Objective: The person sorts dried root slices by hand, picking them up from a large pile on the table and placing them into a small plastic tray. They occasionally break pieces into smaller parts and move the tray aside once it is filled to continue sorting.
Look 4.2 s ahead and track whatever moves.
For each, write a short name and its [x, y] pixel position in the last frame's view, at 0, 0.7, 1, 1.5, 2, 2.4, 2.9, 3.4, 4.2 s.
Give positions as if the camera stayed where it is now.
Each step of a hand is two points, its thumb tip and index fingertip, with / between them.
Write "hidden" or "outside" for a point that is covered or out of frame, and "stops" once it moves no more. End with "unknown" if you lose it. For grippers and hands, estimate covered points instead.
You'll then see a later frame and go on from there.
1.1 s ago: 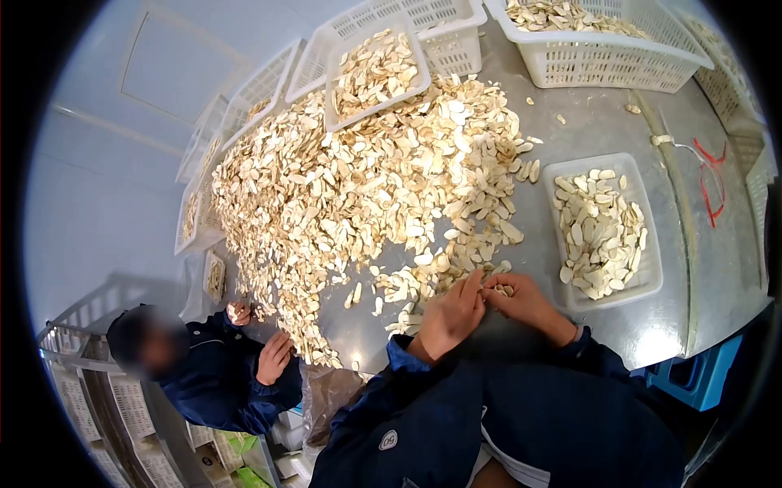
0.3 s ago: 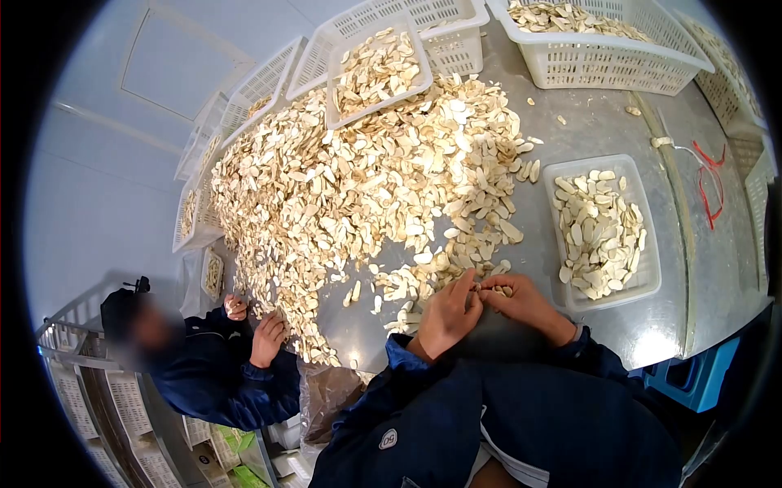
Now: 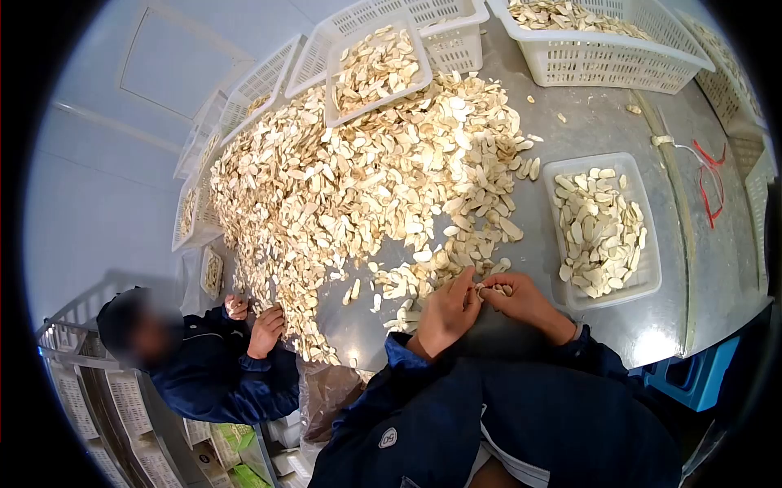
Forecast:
handful of dried root slices: [502, 289] [502, 288] [504, 287] [503, 285] [502, 283] [499, 284] [498, 286] [490, 301] hidden
left hand: [474, 293]/[471, 268] [477, 294]/[475, 276] [483, 298]/[483, 283] [468, 301]/[470, 291] [388, 284]/[381, 277] [382, 315]/[382, 313] [436, 306]/[423, 289] [409, 311]/[407, 315] [395, 329]/[398, 322]
right hand: [482, 293]/[481, 294] [485, 290]/[484, 289] [489, 291]/[487, 282] [484, 288]/[481, 287] [485, 285]/[487, 286] [487, 285]/[479, 282] [484, 288]/[478, 286] [479, 278]/[478, 287] [409, 309]/[408, 309]

